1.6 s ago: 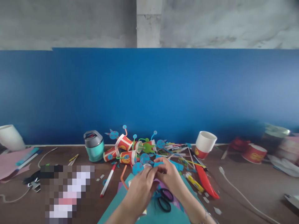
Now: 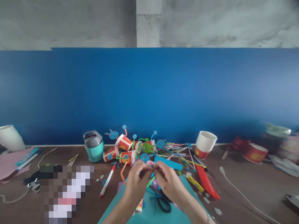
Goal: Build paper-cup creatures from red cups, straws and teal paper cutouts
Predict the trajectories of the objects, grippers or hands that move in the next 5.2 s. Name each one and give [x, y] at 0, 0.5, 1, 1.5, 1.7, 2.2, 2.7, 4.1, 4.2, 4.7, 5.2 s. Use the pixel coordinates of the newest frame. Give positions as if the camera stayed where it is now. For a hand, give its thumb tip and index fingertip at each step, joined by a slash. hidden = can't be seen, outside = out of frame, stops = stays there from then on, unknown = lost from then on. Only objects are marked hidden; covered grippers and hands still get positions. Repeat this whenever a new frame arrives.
thin white tape ring: [154, 170] [167, 169] [168, 173] [171, 178] [172, 182] stops
left hand: [150, 169]/[152, 174] [145, 160]/[146, 164] [147, 163]/[150, 165] [142, 161]/[148, 155] unknown
right hand: [154, 170]/[155, 176] [164, 171]/[160, 172] [153, 163]/[152, 168] [157, 167]/[157, 171] [150, 174]/[150, 178] [153, 174]/[151, 177] [154, 173]/[151, 174] [153, 169]/[150, 172] [153, 169]/[150, 173] [156, 167]/[154, 171] [156, 164]/[156, 172]

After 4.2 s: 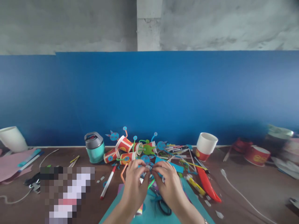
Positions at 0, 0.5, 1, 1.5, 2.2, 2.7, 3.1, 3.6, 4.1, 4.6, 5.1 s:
red paper-cup creature with teal face and orange and green straw arms: [139, 204] [139, 204] [139, 204] [139, 204] [139, 204] [134, 206] [135, 213] [138, 214] [141, 216] [143, 217] [132, 215]
small teal paper disc: [151, 168] [152, 169] [154, 170] [154, 171] [152, 168] [133, 169] [133, 172] [134, 171] [134, 173] [135, 173] [123, 168]
left hand: [149, 171]/[151, 174] [149, 171]/[150, 175] [149, 174]/[152, 174] [150, 172]/[150, 176] [129, 162]/[127, 158] [129, 170]/[131, 172] [131, 173]/[134, 175] [133, 174]/[136, 176] [135, 175]/[135, 181] [135, 176]/[137, 178] [125, 168]/[125, 175]
right hand: [153, 171]/[150, 174] [157, 169]/[155, 173] [157, 166]/[156, 173] [154, 169]/[157, 175] [151, 169]/[153, 169] [136, 169]/[135, 171] [137, 168]/[136, 171] [137, 169]/[136, 173] [138, 170]/[137, 173] [139, 170]/[137, 173] [143, 166]/[138, 164]

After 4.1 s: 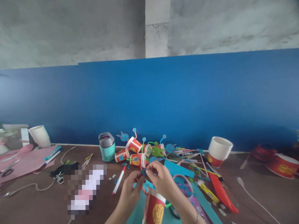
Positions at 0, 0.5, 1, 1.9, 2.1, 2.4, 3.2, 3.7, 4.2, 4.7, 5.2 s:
red paper-cup creature with teal face and orange and green straw arms: [155, 208] [156, 210] [146, 208] [143, 196] [144, 197] [151, 189] stops
thin white tape ring: [183, 186] [183, 186] [183, 186] [183, 186] [183, 186] [180, 183] [174, 178] [170, 177] [170, 176] [178, 180] [181, 183]
small teal paper disc: [144, 172] [145, 173] [133, 168] [130, 167] [131, 166] [136, 165] stops
left hand: [145, 175]/[145, 181] [145, 175]/[147, 178] [135, 167]/[135, 174] [132, 167]/[131, 164] [133, 168]/[131, 163] [153, 184]/[152, 168] [165, 171]/[166, 166] [167, 176]/[169, 178] [167, 174]/[168, 178] [157, 160]/[161, 168] [158, 161]/[164, 166]
right hand: [148, 170]/[147, 173] [149, 170]/[147, 173] [153, 167]/[148, 164] [158, 215]/[151, 200] [162, 210]/[156, 205] [162, 185]/[160, 185] [177, 188]/[174, 188] [173, 183]/[167, 181] unknown

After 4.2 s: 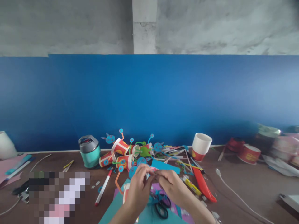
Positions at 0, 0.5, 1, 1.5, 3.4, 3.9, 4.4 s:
thin white tape ring: [156, 176] [165, 178] [168, 181] [172, 186] stops
small teal paper disc: hidden hidden hidden [145, 182] [156, 172] [153, 171] [153, 172]
left hand: [153, 174]/[154, 179] [143, 161]/[148, 168] [145, 162]/[151, 166] [137, 162]/[144, 161] [153, 169]/[153, 175] [149, 171]/[152, 174] [148, 173]/[152, 175]

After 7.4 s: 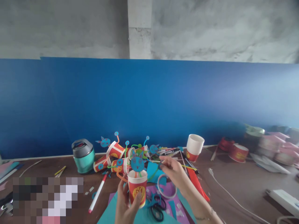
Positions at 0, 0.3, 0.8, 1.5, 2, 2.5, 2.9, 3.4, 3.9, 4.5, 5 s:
red paper-cup creature with teal face and orange and green straw arms: [138, 189] [139, 190] [139, 190] [143, 195] [152, 206] [150, 198] [152, 201] [149, 202] [149, 189] stops
small teal paper disc: [120, 162] [121, 163] [123, 163] [126, 167] [129, 184] [140, 171] [143, 173] [141, 171] [139, 157] [133, 157] [128, 160]
small teal paper disc: [158, 162] [157, 163] [156, 162] [156, 165] [155, 168] [154, 167] [155, 166] [154, 166] hidden hidden hidden
left hand: [138, 190]/[126, 174] [139, 191]/[126, 174] [140, 191]/[128, 176] [145, 196]/[134, 177] [143, 193]/[141, 178] [146, 173]/[145, 173] [148, 176]/[147, 173] [148, 176]/[149, 176] [156, 185]/[153, 177] [152, 182]/[151, 175] [151, 181]/[149, 173]
right hand: [160, 165]/[158, 159] [160, 164]/[157, 164] [160, 165]/[156, 162] [156, 168]/[155, 160] [153, 169]/[154, 170] [153, 169]/[153, 167] [151, 171]/[151, 174] [151, 168]/[152, 172] [156, 162]/[157, 165] [156, 162]/[157, 163] [159, 162]/[159, 161]

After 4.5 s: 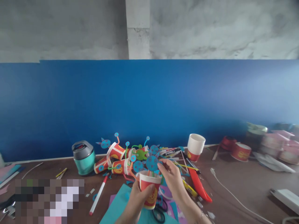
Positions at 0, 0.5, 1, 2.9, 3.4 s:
red paper-cup creature with teal face and orange and green straw arms: [149, 189] [149, 189] [150, 189] [144, 190] [143, 198]
small teal paper disc: [133, 158] [128, 161] [132, 161] hidden [134, 165]
small teal paper disc: hidden hidden hidden [155, 158] [149, 166]
left hand: [153, 183]/[151, 175] [152, 182]/[150, 174] [154, 185]/[151, 175] [140, 167]/[137, 164] [141, 169]/[136, 166]
right hand: [157, 163]/[158, 164] [160, 162]/[160, 161] [156, 163]/[157, 160] [155, 164]/[153, 165] [149, 169]/[148, 172]

